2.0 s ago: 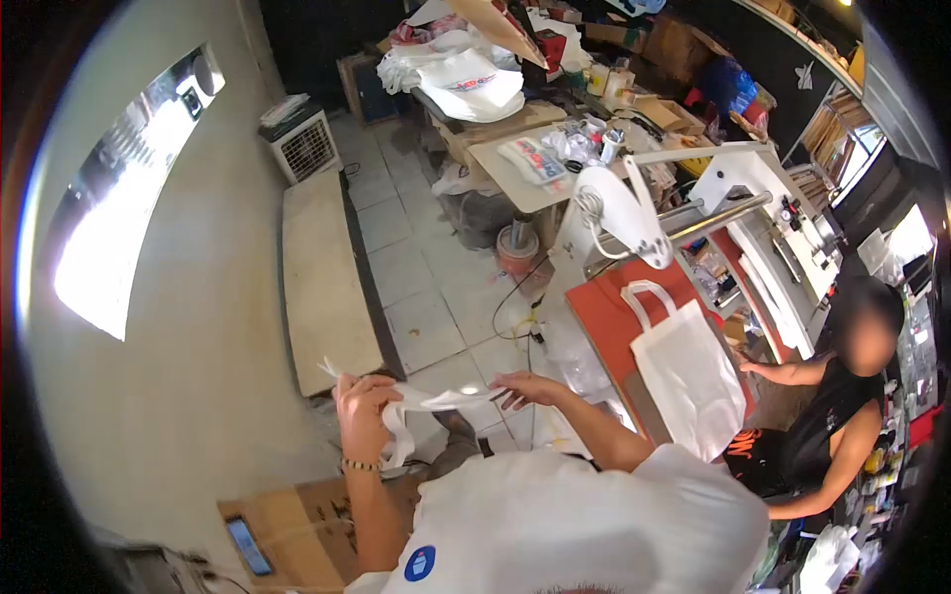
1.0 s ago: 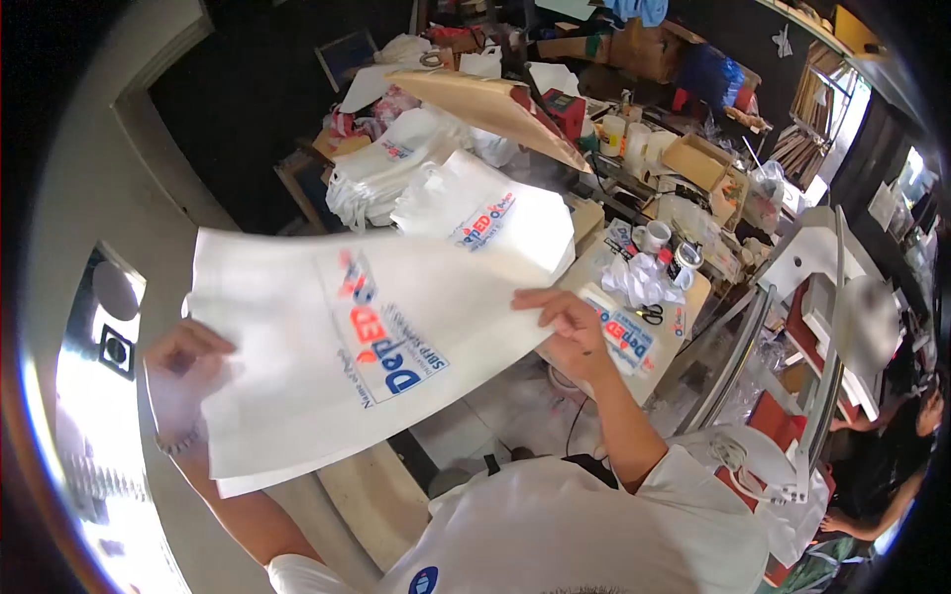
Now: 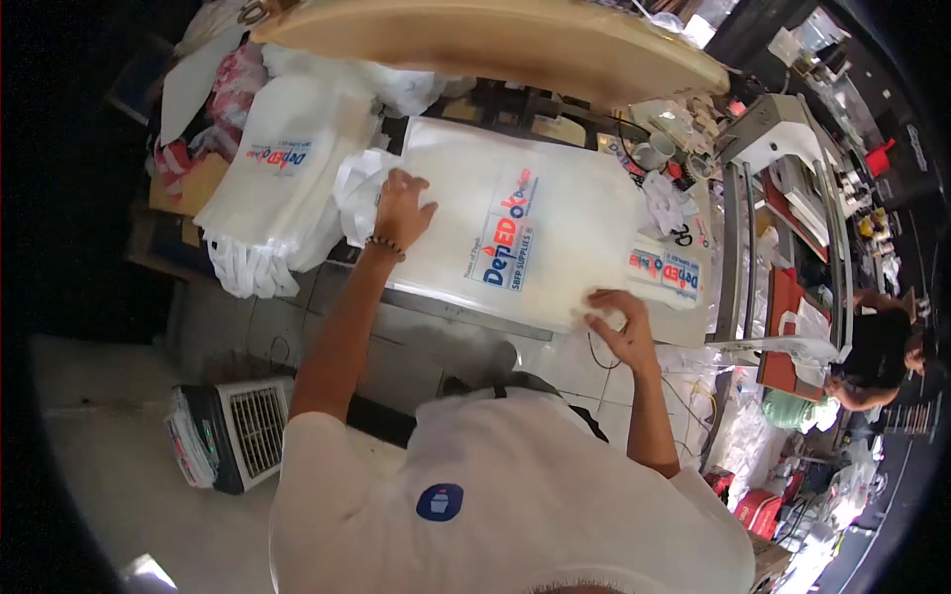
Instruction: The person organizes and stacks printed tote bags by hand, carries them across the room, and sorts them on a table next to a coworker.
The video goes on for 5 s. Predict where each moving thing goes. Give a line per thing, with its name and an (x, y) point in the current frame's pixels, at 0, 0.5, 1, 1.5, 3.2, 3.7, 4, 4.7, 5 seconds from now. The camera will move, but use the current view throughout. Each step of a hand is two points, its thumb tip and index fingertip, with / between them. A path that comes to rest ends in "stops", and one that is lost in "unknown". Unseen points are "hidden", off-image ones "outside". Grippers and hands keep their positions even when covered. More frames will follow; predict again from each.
stack of white printed tote bags: (508, 238) (504, 239) (511, 238) (495, 232) (280, 155) (279, 160) stops
left hand: (435, 204)/(428, 183) (508, 194)/(522, 130) (510, 193)/(512, 150) (505, 187)/(511, 161) (239, 139)/(253, 148) (247, 148)/(256, 150) (236, 179)/(244, 179) (229, 211)/(237, 208) (230, 204)/(239, 199)
right hand: (594, 315)/(601, 301) (589, 265)/(627, 242) (630, 310)/(597, 293) (572, 296)/(572, 292) (321, 183)/(339, 155) (292, 167)/(319, 162) (351, 172)/(361, 175) (379, 196)/(403, 197) (388, 202)/(402, 212)

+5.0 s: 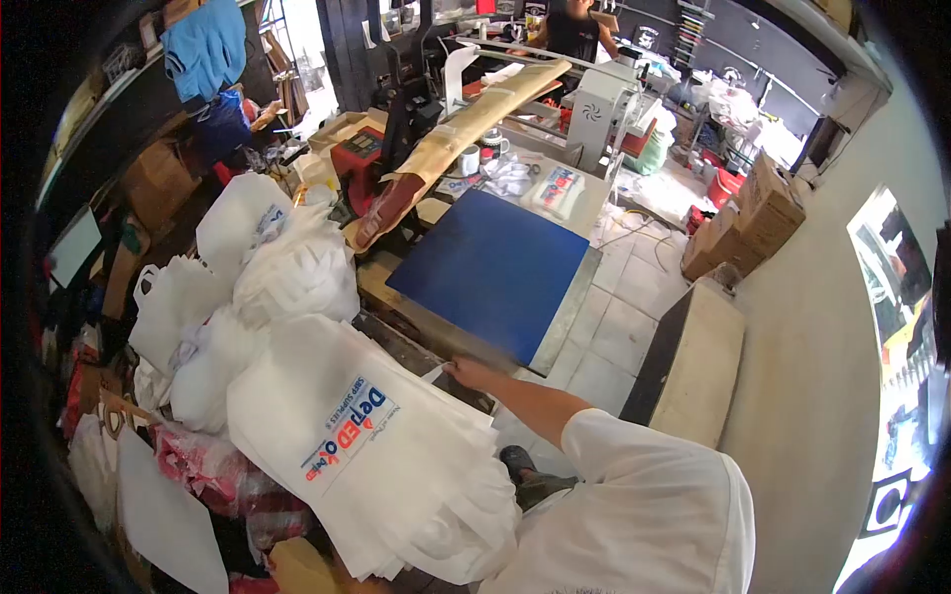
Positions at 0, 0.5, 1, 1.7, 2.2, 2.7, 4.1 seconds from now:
white fabric tie strip: (434, 373) (427, 371) (451, 346) (471, 338) (346, 373) (309, 375) (309, 443)
left hand: (367, 541)/(357, 536) (331, 541)/(318, 530) outside/(283, 588) outside (248, 484)/(237, 471) (300, 393)/(294, 390) (288, 466)/(285, 468)
right hand: (441, 363)/(450, 359) (424, 361)/(440, 359) (470, 305)/(481, 301) (485, 255)/(505, 265) (318, 328)/(337, 351) (315, 395)/(303, 379) (326, 416)/(341, 402)

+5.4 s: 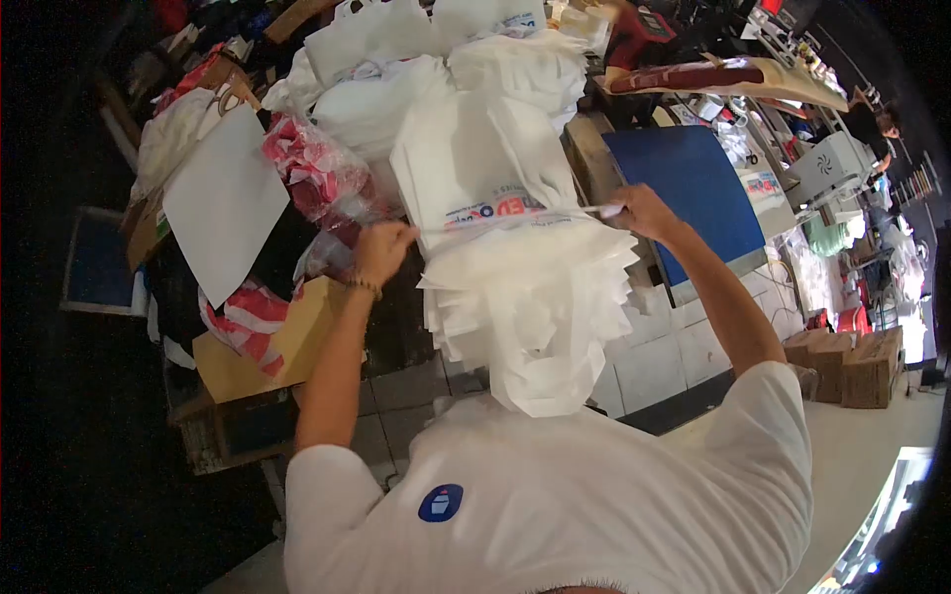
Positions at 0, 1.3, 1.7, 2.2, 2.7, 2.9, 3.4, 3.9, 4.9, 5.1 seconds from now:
white fabric tie strip: (513, 218) (472, 209) (459, 206) (469, 210) (483, 200) (489, 202) (501, 186) (511, 178) (479, 200) (479, 196)
left hand: (417, 219)/(407, 224) (421, 201)/(406, 207) (431, 186)/(415, 189) (405, 172)/(386, 181) (415, 215)/(401, 219) (483, 242)/(475, 241) (506, 207)/(503, 209) (492, 197)/(500, 199) (476, 195)/(478, 204) (476, 194)/(479, 201)
right hand: (606, 212)/(603, 193) (494, 202)/(503, 195) (473, 225)/(481, 193) (491, 221)/(503, 206) (507, 190)/(512, 195) (509, 185)/(509, 189) (510, 186)/(508, 188) (531, 178)/(520, 177) (515, 206)/(524, 204) (517, 208)/(507, 198)

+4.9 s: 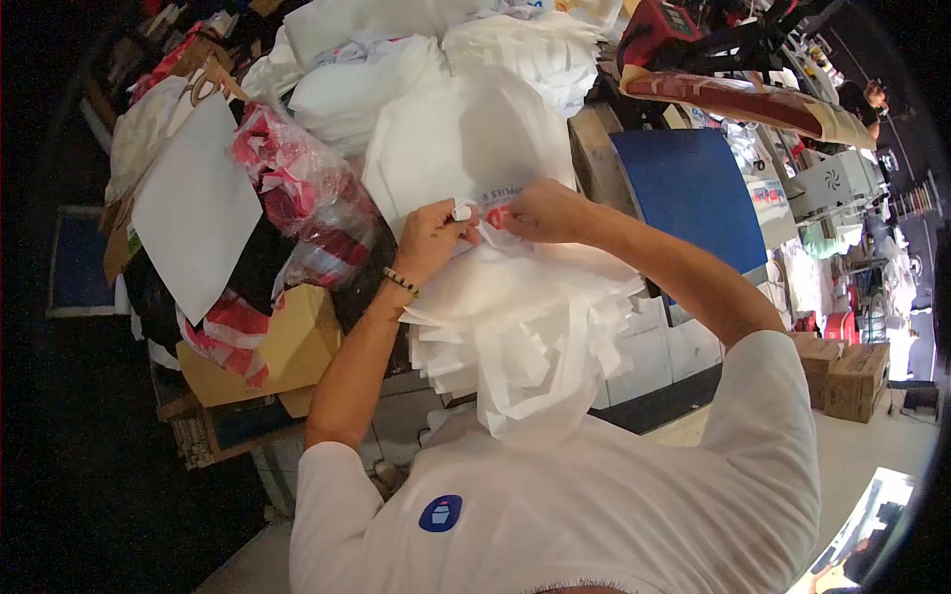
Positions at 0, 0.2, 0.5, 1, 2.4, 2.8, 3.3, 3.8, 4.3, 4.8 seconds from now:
white fabric tie strip: (473, 215) (473, 213) (466, 214) (472, 226) (486, 216) (487, 208) (488, 204) (502, 209) (520, 201) (509, 202)
left hand: (469, 212)/(471, 220) (470, 213)/(473, 220) (465, 212)/(471, 216) (478, 231)/(485, 226) (482, 229)/(491, 231) (490, 202)/(490, 197) (489, 184)/(474, 171) (502, 201)/(475, 185) (509, 209)/(480, 191) (516, 224)/(490, 206)
right hand: (513, 224)/(522, 220) (515, 227)/(504, 214) (545, 234)/(503, 221) (499, 235)/(497, 234) (496, 239)/(504, 236) (500, 238)/(508, 234) (513, 231)/(513, 226) (529, 234)/(528, 236) (533, 189)/(514, 187) (507, 196)/(497, 191)

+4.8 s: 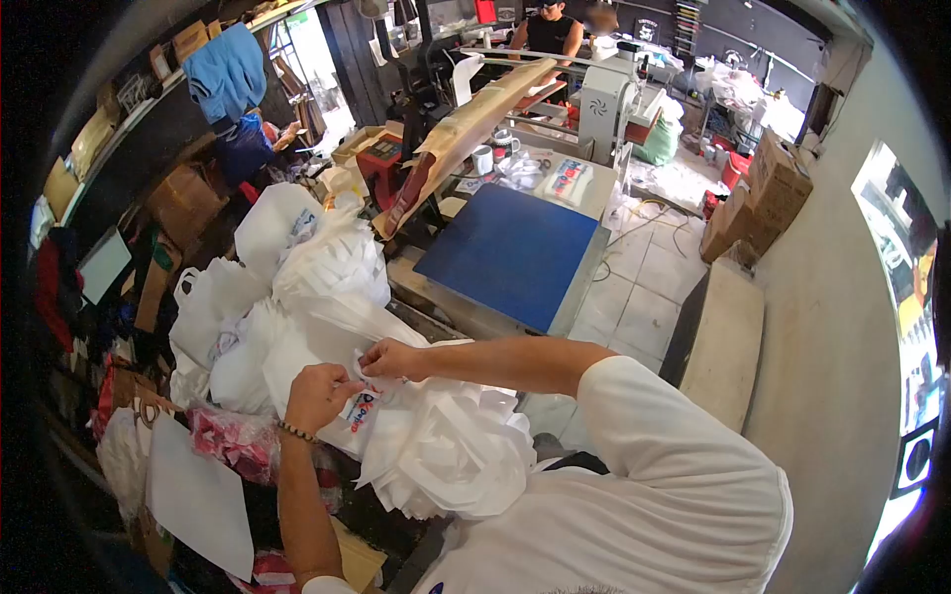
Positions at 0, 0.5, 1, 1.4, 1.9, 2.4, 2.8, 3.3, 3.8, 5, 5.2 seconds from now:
white fabric tie strip: (360, 373) (361, 374) (361, 375) (353, 378) (365, 379) (366, 377) (367, 378) (361, 373) (358, 380) (368, 390) (370, 393)
left hand: (361, 383)/(342, 384) (364, 386)/(345, 386) (368, 385)/(349, 385) (349, 370)/(335, 375) (348, 374)/(349, 356) (348, 391)/(350, 389) (355, 395)/(361, 389) (348, 398)/(352, 395) (379, 397)/(381, 400) (379, 379)/(376, 372) (368, 382)/(368, 371)
right hand: (362, 370)/(358, 371) (358, 364)/(352, 367) (361, 379)/(349, 373) (351, 391)/(371, 391) (372, 394)/(350, 381) (374, 392)/(362, 387) (376, 394)/(364, 388) (364, 376)/(359, 371) (360, 376)/(356, 377) (376, 377)/(354, 376) (377, 381)/(354, 381)

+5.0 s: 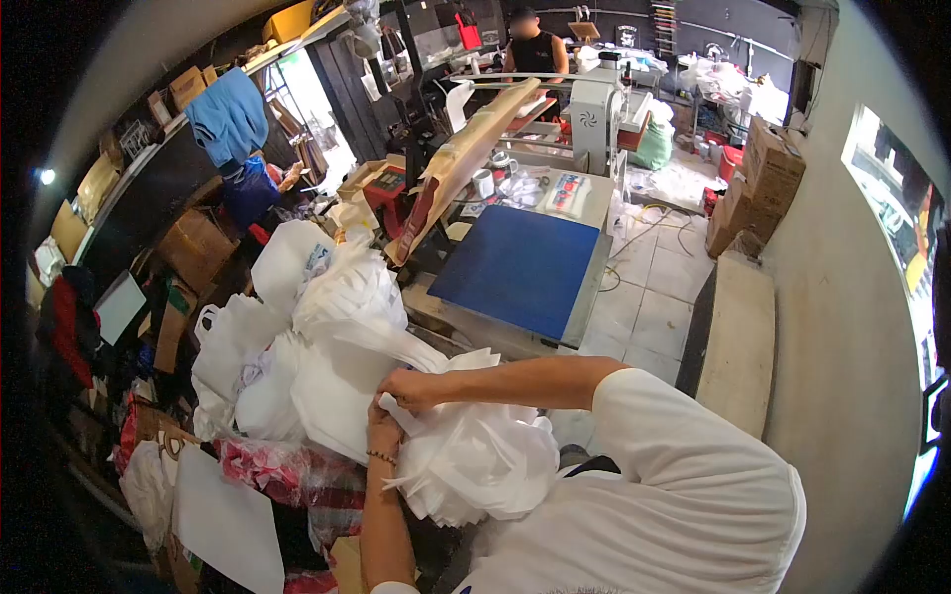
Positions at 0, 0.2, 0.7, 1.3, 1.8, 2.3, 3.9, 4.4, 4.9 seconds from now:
stack of white printed tote bags: (416, 419) (416, 419) (416, 419) (416, 419) (412, 416) (418, 419) (292, 265) (313, 279) (321, 271)
white fabric tie strip: (392, 408) (395, 410) (399, 410) (413, 422) (423, 386) (423, 386) hidden hidden hidden
left hand: (403, 398)/(399, 392) (392, 400)/(392, 390) (392, 394)/(391, 391) (370, 453)/(368, 452) (409, 415)/(399, 407) (425, 396)/(411, 401) (270, 287)/(276, 273) (254, 271)/(255, 272) (249, 246)/(245, 243)
right hand: (399, 394)/(378, 395) (401, 397)/(379, 399) (407, 398)/(387, 403) (445, 381)/(450, 383) (469, 335)/(459, 332) (525, 405)/(518, 403) (345, 282)/(341, 288) (432, 359)/(432, 365) (646, 391)/(651, 392)

